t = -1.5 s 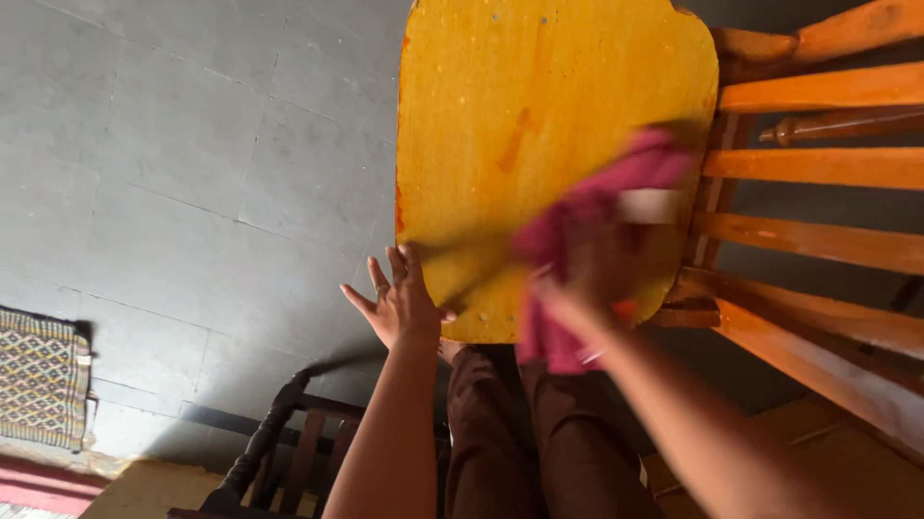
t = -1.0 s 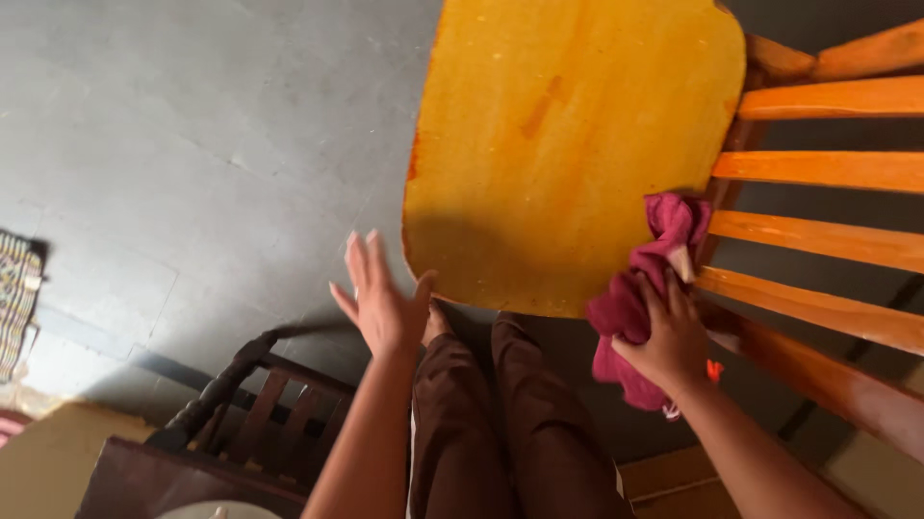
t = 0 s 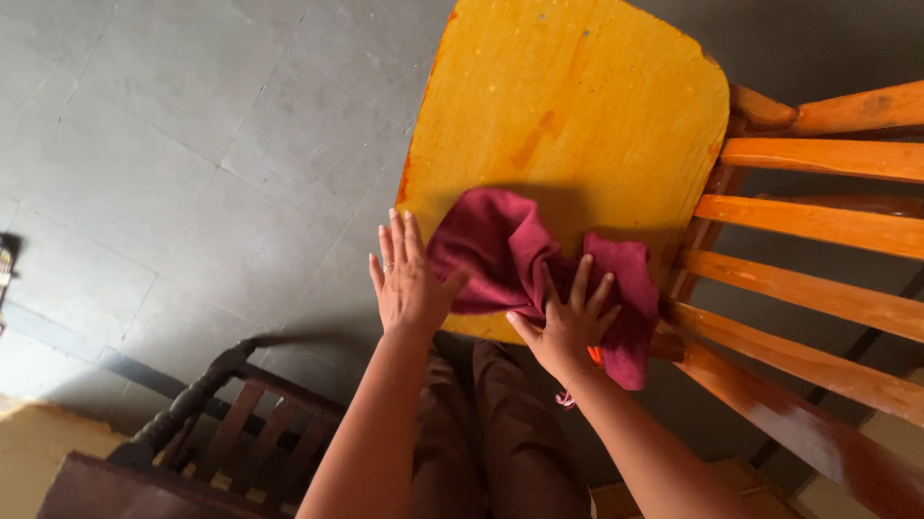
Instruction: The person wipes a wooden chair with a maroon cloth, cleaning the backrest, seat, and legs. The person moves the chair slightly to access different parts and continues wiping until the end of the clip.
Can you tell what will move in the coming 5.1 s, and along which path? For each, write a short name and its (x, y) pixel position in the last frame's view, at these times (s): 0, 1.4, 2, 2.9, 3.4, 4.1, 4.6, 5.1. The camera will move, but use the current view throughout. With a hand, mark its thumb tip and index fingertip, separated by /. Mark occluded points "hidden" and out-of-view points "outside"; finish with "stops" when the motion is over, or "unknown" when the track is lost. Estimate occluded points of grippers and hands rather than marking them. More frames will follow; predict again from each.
maroon cloth: (537, 274) (709, 48) (729, 84) (663, 160) (698, 116) (606, 65) (628, 68) (531, 86)
left hand: (471, 277)/(405, 213) (452, 329)/(405, 226) (456, 330)/(405, 224) (492, 280)/(428, 218) (649, 131)/(657, 83) (716, 133)/(721, 127) (737, 107)/(749, 87) (564, 162)/(563, 136)
right hand: (514, 316)/(550, 268) (723, 71)/(751, 69) (750, 113)/(788, 58) (657, 227)/(642, 211) (671, 281)/(696, 246) (607, 331)/(615, 317) (603, 340)/(615, 320) (617, 343)/(631, 318)

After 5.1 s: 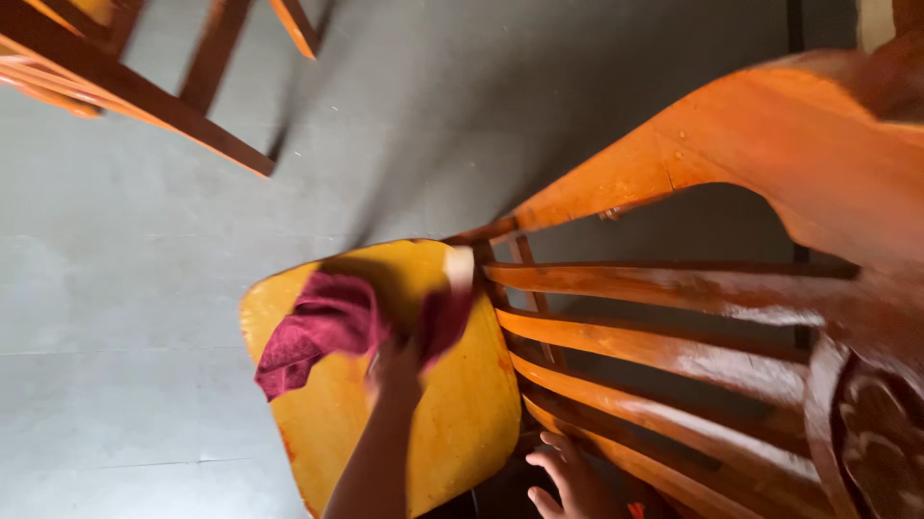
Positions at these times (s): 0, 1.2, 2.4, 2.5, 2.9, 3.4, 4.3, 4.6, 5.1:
maroon cloth: (354, 324) outside (364, 306) (377, 340) (366, 393) (390, 376) (437, 301) (444, 316) (408, 398)
left hand: (414, 358)/(404, 336) outside (381, 467)/(326, 452) (391, 468)/(339, 454) (425, 498)/(377, 471) (360, 476)/(313, 486) (381, 477)/(308, 441) (379, 479)/(308, 442) (350, 474)/(303, 439)
right hand: (534, 493)/(535, 458) (307, 464)/(277, 463) (384, 326)/(375, 279) (412, 385)/(392, 337) (352, 400)/(307, 387) (405, 455)/(362, 451) (469, 396)/(468, 312) (467, 394)/(493, 336) outside/(393, 470)

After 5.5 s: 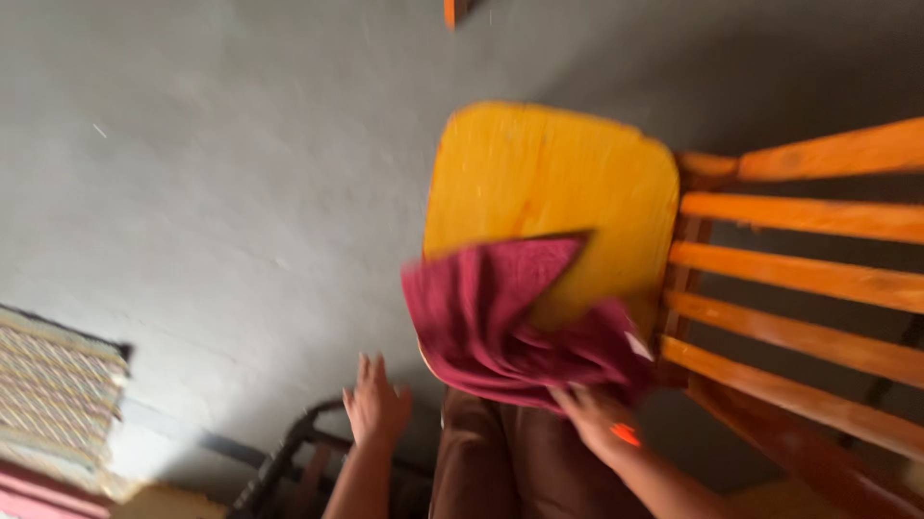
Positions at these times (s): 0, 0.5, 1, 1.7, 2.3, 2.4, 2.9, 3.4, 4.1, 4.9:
maroon cloth: (513, 324) (591, 386) (601, 405) outside outside outside outside outside outside outside
left hand: (402, 389)/(376, 352) (454, 371)/(434, 349) (585, 378)/(587, 348) outside outside/(511, 475) (408, 491)/(471, 451) (266, 418)/(321, 407) outside outside outside
right hand: (584, 403)/(551, 374) (652, 377)/(618, 344) outside/(594, 477) outside outside outside outside outside outside outside

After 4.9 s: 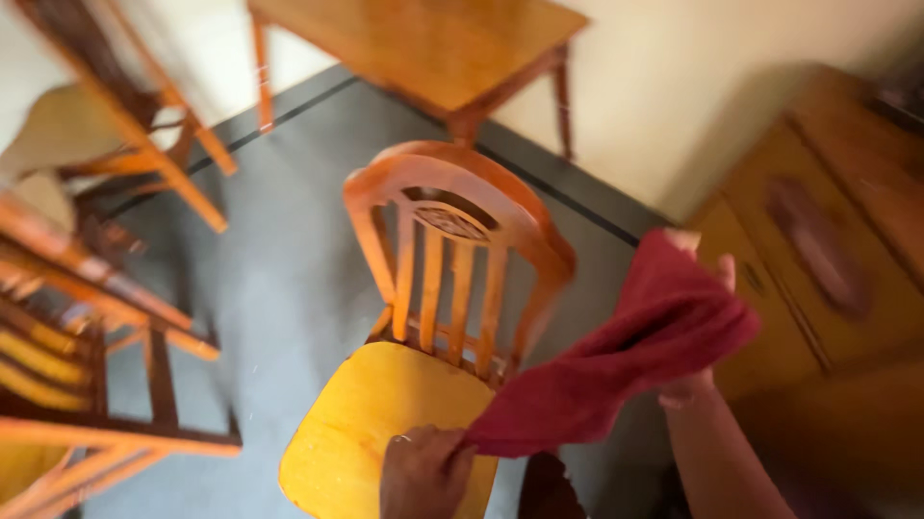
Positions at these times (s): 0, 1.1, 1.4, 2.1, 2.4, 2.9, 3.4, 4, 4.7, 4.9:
maroon cloth: (628, 346) (517, 264) (443, 300) (380, 318) (394, 308) (380, 306) (320, 294) (306, 273) (340, 316) (349, 313)
wooden chair with yellow seat: (430, 363) (430, 363) (430, 363) (410, 444) (412, 437) (404, 412) (401, 453) (394, 449) stops
left hand: (472, 446)/(466, 435) (459, 415)/(452, 415) (460, 397)/(451, 403) (509, 385)/(490, 412) (500, 370)/(418, 369) (483, 360)/(390, 361) (509, 425)/(452, 459) (506, 427)/(460, 465) (499, 431)/(459, 465) (499, 431)/(458, 467)
right hand: (629, 294)/(636, 269) (484, 271)/(451, 225) (398, 278)/(352, 241) (309, 275)/(299, 285) (377, 261)/(337, 251) (308, 274)/(272, 265) (313, 275)/(297, 278) (297, 266)/(286, 279) (297, 292)/(274, 304) (353, 313)/(319, 308)

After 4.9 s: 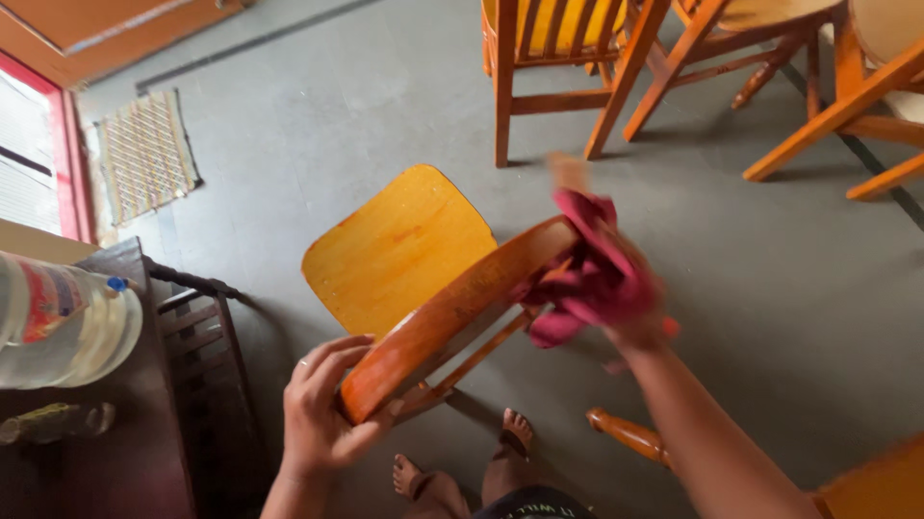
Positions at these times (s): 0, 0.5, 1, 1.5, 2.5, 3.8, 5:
maroon cloth: (592, 274) (507, 351) (531, 332) (499, 430) (576, 363) (479, 182) (499, 233)
wooden chair with yellow seat: (448, 296) (449, 290) (417, 296) (393, 325) (364, 270) (382, 186) (389, 196)
left hand: (393, 399)/(373, 347) (402, 390)/(383, 343) (411, 372)/(384, 334) (410, 375)/(378, 346) (280, 240)/(203, 185) (309, 243)/(324, 252) (321, 221)/(315, 218)
right hand: (590, 279)/(605, 243) (460, 406)/(444, 383) (524, 307)/(521, 284) (562, 409)/(550, 382) (600, 346)/(587, 323) (447, 202)/(451, 198) (494, 191)/(494, 185)

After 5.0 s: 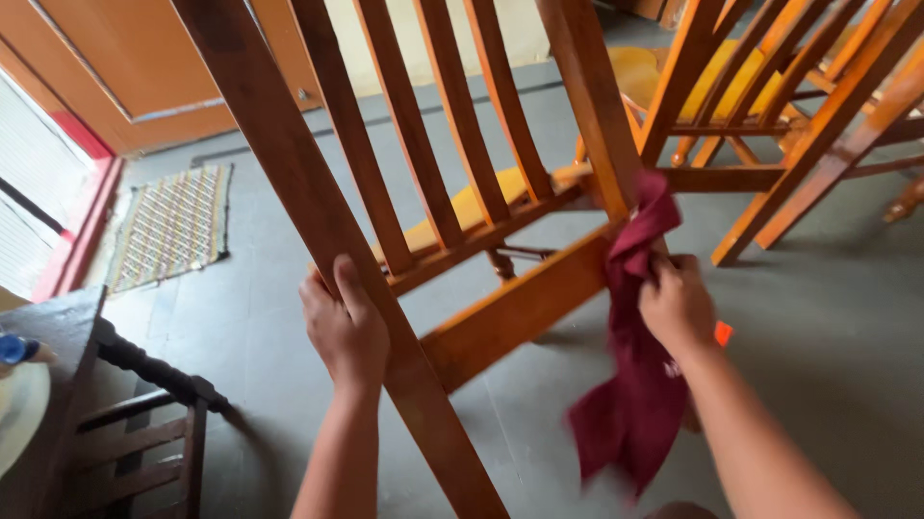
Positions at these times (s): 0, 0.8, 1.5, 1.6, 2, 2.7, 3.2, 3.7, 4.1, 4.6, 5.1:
maroon cloth: (635, 346) (641, 360) (625, 242) (635, 305) (748, 230) (693, 441) (693, 389) (532, 497) outside (512, 481) (440, 417)
wooden chair with yellow seat: (469, 238) (483, 246) (476, 250) (479, 248) (490, 238) (515, 250) (517, 250) (531, 248) (523, 245) (523, 250) (525, 227)
left hand: (342, 253)/(335, 256) (348, 263)/(342, 276) (351, 270)/(344, 281) (349, 267)/(342, 282) (336, 272)/(332, 291) (354, 280)/(352, 296) (350, 277)/(350, 283) (368, 256)/(369, 264) (360, 250)/(360, 254) (375, 254)/(369, 259) (290, 269)/(365, 243)
right hand: (633, 273)/(631, 265) (681, 318)/(672, 297) (638, 214)/(659, 168) (677, 271)/(676, 229) (761, 166)/(815, 129) (709, 442)/(708, 413) (686, 338)/(663, 302) (528, 400)/(492, 401) outside/(545, 513) outside/(491, 509) (475, 340)/(451, 297)

